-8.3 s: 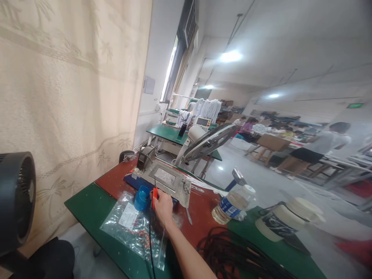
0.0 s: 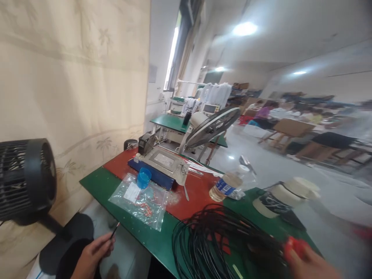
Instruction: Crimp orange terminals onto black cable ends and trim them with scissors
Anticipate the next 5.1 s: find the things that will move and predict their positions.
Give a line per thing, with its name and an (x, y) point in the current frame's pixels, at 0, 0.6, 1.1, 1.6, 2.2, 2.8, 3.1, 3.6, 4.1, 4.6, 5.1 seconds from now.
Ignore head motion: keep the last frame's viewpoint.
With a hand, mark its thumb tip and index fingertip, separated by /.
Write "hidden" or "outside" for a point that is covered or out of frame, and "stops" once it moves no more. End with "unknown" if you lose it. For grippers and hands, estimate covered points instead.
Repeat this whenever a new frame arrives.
red-handled scissors: (232, 227) (151, 240) (157, 218) (156, 236) (158, 229) (158, 220) (157, 222) (155, 225) (154, 224) (155, 226) (155, 228)
single black cable: (113, 232) (136, 243) (142, 224) (145, 212) (146, 208) (146, 219) (144, 223) (144, 227) stops
left hand: (109, 241)/(112, 236) (131, 246)/(135, 252) (141, 222)/(144, 225) (146, 212)/(144, 211) (149, 210)/(147, 209) (147, 220)/(147, 216) (143, 222)/(146, 221) (143, 224)/(148, 228) (142, 227)/(145, 229) stops

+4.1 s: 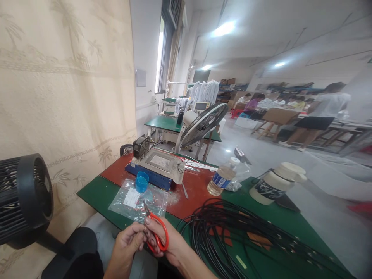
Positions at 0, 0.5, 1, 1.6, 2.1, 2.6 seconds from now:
red-handled scissors: (155, 226) (155, 228) (155, 230) (156, 233) (156, 231) (146, 241)
single black cable: (144, 231) (145, 231) (144, 231) (144, 234) (143, 228) (133, 243)
left hand: (143, 231)/(147, 233) (143, 230)/(147, 233) (142, 230)/(146, 233) (144, 234)/(148, 241) (141, 228)/(143, 225) (132, 221)/(134, 217)
right hand: (146, 216)/(146, 236) (146, 220)/(149, 239) (146, 220)/(146, 239) (144, 223)/(147, 242) (147, 222)/(146, 237) (142, 238)/(140, 237)

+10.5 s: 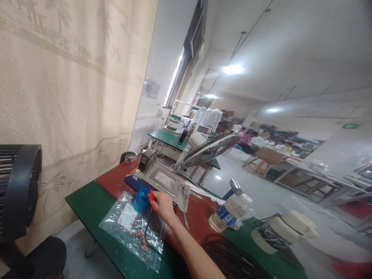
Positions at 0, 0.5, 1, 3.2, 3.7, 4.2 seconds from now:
red-handled scissors: (152, 200) (157, 254) outside outside outside outside
single black cable: (146, 232) (152, 247) outside outside outside outside
right hand: (151, 197)/(153, 203) (157, 248)/(147, 238) outside outside outside outside

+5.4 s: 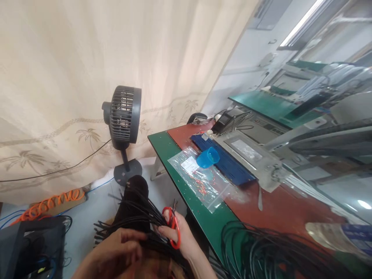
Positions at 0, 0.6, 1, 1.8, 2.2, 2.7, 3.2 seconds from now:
red-handled scissors: (172, 225) hidden hidden (174, 223) (179, 228) (207, 222) (219, 219)
bundle of black cables: (142, 229) (150, 195) (158, 195) (157, 207) (162, 202) (182, 201) (203, 206)
left hand: (138, 244)/(145, 241) (150, 188)/(153, 178) (156, 195)/(157, 174) (155, 196)/(158, 187) (162, 197)/(161, 192) (180, 201)/(175, 198) (195, 208)/(194, 212)

